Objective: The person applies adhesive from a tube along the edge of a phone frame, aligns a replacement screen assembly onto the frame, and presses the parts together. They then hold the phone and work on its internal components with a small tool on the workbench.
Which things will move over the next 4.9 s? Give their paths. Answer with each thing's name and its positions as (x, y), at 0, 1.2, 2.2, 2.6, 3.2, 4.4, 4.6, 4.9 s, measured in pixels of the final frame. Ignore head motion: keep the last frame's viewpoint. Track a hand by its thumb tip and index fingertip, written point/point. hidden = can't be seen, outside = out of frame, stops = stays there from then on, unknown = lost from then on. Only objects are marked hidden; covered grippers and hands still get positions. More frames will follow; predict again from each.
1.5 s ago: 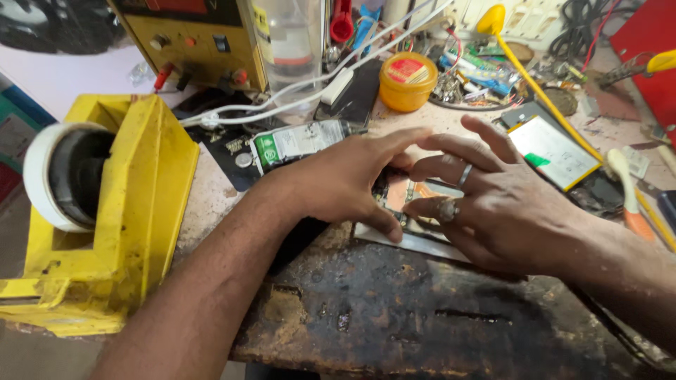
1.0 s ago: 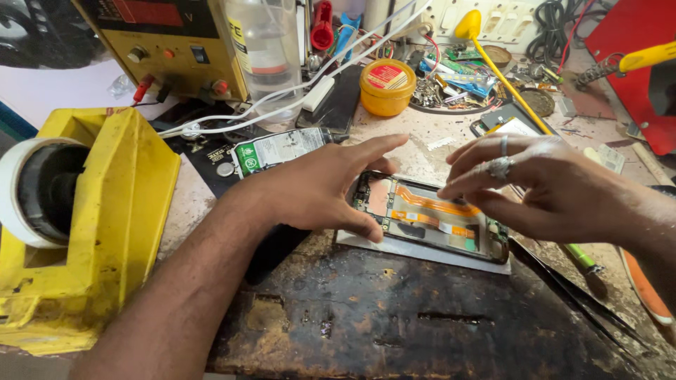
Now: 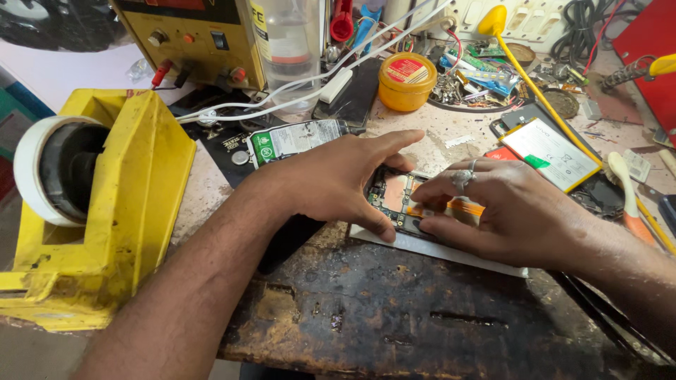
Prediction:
right hand: (430, 228)/(420, 202) (414, 215)/(418, 207) (414, 215)/(395, 214) (405, 213)/(400, 194) (408, 211)/(419, 197) (407, 219)/(405, 210) (411, 207)/(397, 194) (437, 228)/(433, 204)

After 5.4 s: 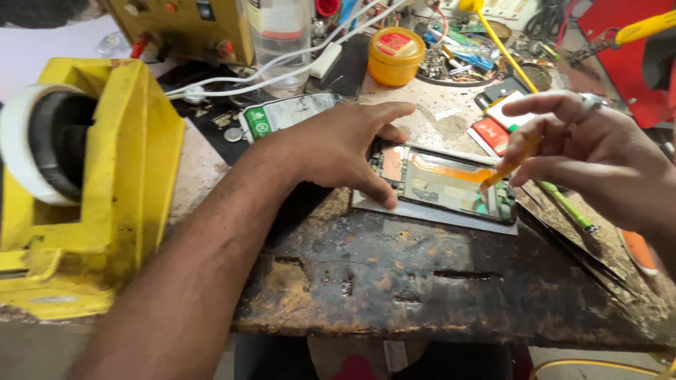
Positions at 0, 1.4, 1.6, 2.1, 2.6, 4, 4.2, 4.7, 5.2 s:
narrow orange flex cable: (507, 167) (509, 170) (487, 171) (481, 180) (476, 179) (465, 192) (466, 193) (461, 190) hidden
left hand: (389, 209)/(412, 98) (384, 213)/(419, 119) (392, 215)/(415, 186) (388, 213)/(439, 185) (389, 211)/(405, 77) (397, 214)/(408, 80) stops
right hand: (520, 168)/(500, 115) (533, 176)/(527, 163) (496, 176)/(493, 172) (492, 182)/(483, 172) (448, 190)/(446, 150) (440, 195)/(413, 177) (438, 196)/(414, 177) (437, 196)/(410, 178) (432, 193)/(410, 181)

